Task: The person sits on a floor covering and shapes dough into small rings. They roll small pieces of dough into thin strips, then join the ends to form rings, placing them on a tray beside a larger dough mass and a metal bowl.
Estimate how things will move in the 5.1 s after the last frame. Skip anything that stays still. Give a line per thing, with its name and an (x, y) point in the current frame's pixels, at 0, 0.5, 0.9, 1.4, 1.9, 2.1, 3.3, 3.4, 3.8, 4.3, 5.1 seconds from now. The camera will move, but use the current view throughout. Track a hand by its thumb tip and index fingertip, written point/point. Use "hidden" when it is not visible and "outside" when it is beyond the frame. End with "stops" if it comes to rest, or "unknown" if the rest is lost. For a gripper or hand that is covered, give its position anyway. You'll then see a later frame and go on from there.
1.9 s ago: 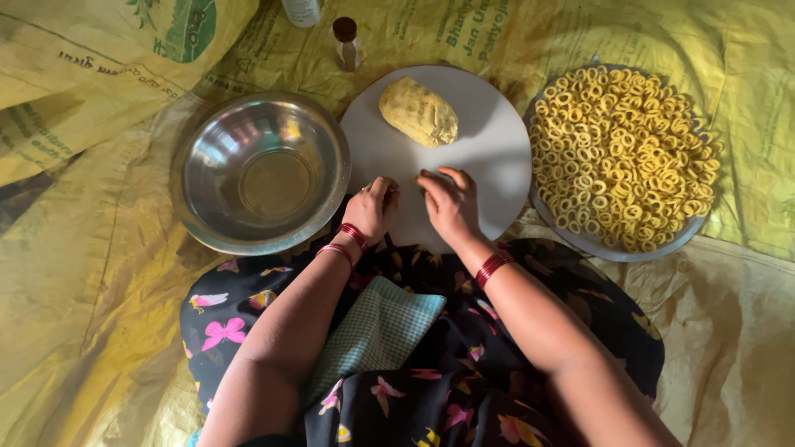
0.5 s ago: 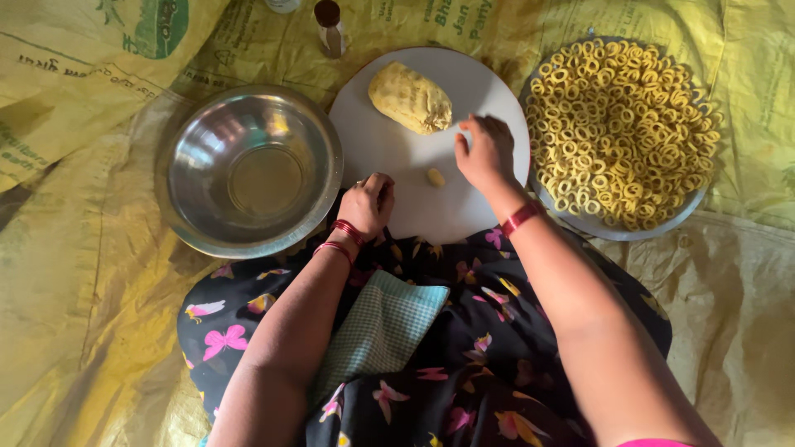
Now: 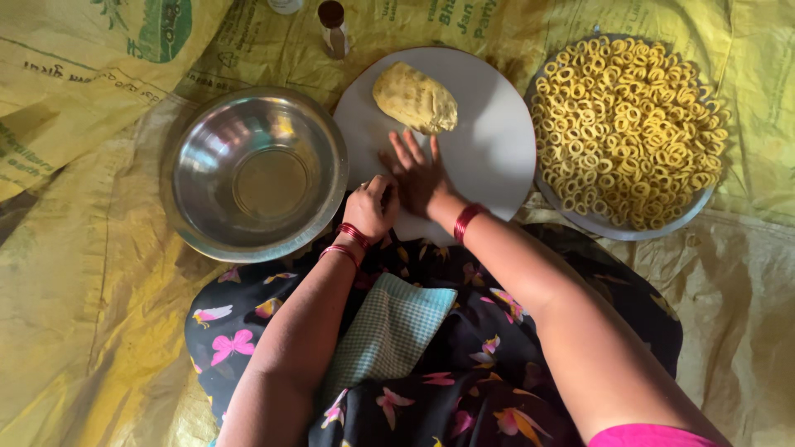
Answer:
small yellow dough piece: (447, 178) (455, 179) (459, 182) (464, 186) (464, 178) hidden hidden hidden hidden hidden (456, 176)
right hand: (393, 189)/(384, 151) (464, 142)/(492, 113) (408, 186)/(423, 149) (474, 145)/(500, 115) (440, 219)/(458, 183) (446, 205)/(461, 169) (428, 204)/(449, 169) (450, 183)/(478, 152) (423, 213)/(440, 171) (443, 190)/(466, 148) (425, 153)/(464, 76)

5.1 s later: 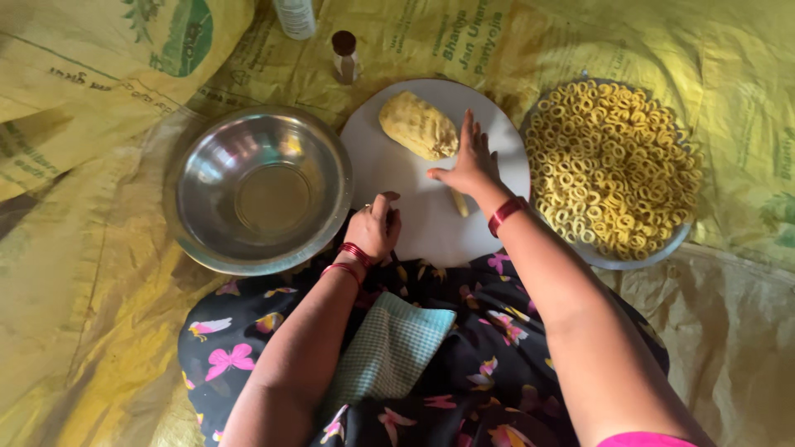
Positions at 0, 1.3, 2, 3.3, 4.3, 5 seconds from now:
large yellow dough lump: (417, 125) (425, 110) stops
small yellow dough piece: (458, 201) (449, 210) (463, 217) hidden (463, 216) hidden
right hand: (428, 177)/(470, 108) (458, 226)/(444, 207) (488, 192)/(484, 169) (454, 196)/(489, 171) (414, 240)/(441, 206) (428, 212)/(443, 177)

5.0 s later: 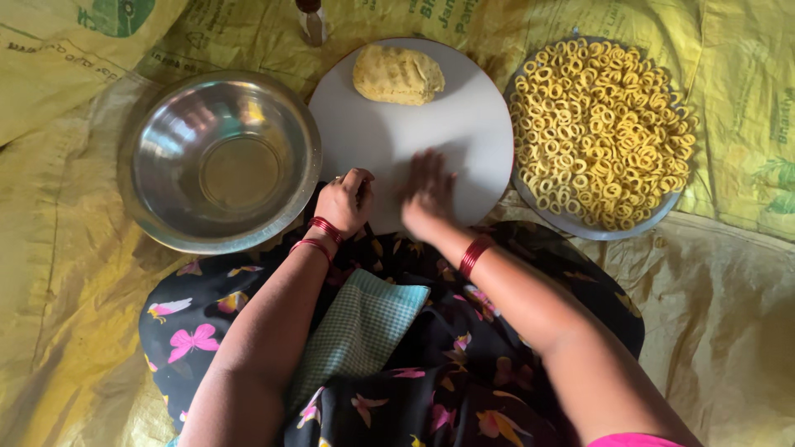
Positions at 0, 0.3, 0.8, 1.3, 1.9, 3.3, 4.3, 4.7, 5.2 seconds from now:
small yellow dough piece: hidden hidden hidden (460, 177) (450, 181) hidden (426, 194) (425, 191) (435, 168)
right hand: (405, 187)/(421, 150) (431, 157)/(457, 130) (391, 192)/(404, 154) (459, 148)/(491, 121) (449, 146)/(470, 121) (402, 203)/(422, 170) (463, 188)/(479, 147) (395, 240)/(408, 203) (406, 199)/(437, 162)

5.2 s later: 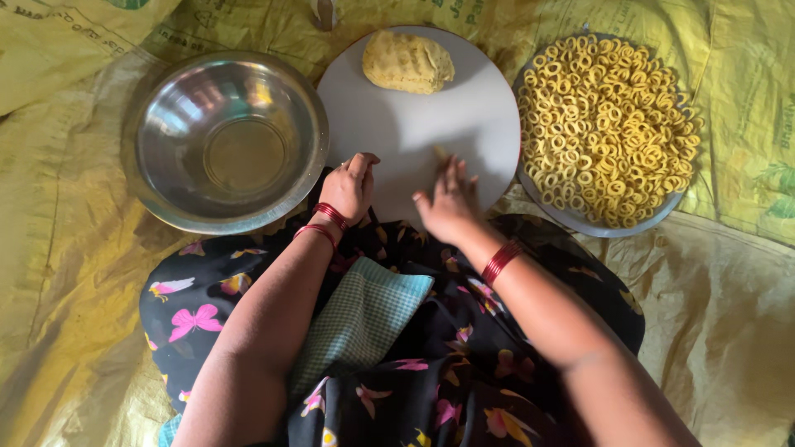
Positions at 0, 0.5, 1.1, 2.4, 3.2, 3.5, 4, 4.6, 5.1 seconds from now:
small yellow dough piece: (443, 159) (455, 153) hidden hidden (443, 145) (459, 152) (450, 155) (406, 194) (444, 171)
left hand: (368, 171)/(372, 161) (369, 173)/(373, 163) (368, 173)/(373, 162) (370, 175)/(373, 163) (371, 175)/(374, 165) (371, 175)/(375, 164) (374, 176)/(377, 164) (396, 195)/(395, 173) (377, 164)/(376, 152)
right hand: (414, 189)/(446, 153) (435, 171)/(466, 141) (397, 200)/(418, 168) (399, 200)/(417, 155) (422, 180)/(455, 142) (439, 180)/(482, 151) (446, 170)/(471, 146) (404, 188)/(402, 188) (449, 153)/(444, 162)

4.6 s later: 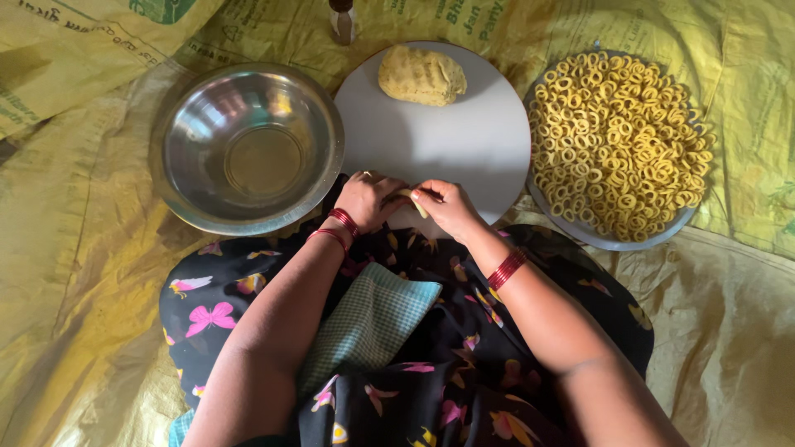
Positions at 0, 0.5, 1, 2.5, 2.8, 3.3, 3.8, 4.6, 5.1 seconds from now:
small yellow dough piece: (415, 201) (453, 179) hidden (467, 162) (467, 163) (466, 165) (483, 160) (449, 175) (464, 165)
short yellow dough strip: hidden (382, 165) (380, 161) (356, 142) stops
left hand: (405, 202)/(405, 180) (387, 171)/(387, 159) (388, 171)/(373, 156) (383, 185)/(391, 168) stops
right hand: (414, 195)/(412, 195) (458, 162)/(453, 171) (424, 205)/(446, 169) (449, 170)/(482, 149) (413, 200)/(445, 164) (441, 183)/(479, 155) (467, 176)/(501, 148) (439, 188)/(478, 156) (454, 173)/(495, 147)

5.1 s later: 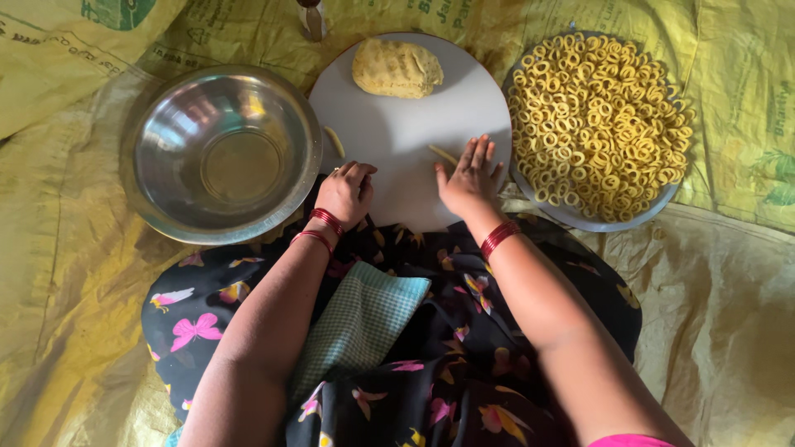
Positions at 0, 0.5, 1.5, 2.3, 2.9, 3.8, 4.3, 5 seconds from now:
small yellow dough piece: (446, 156) (426, 162) (417, 160) (404, 169) (414, 158) (429, 143) (410, 150) (414, 152)
right hand: (437, 166)/(476, 137) (406, 196)/(440, 161) (400, 202)/(422, 165) (384, 224)/(396, 183) (393, 211)/(405, 164) (417, 174)/(437, 140) (404, 197)/(413, 148) (401, 202)/(422, 156)

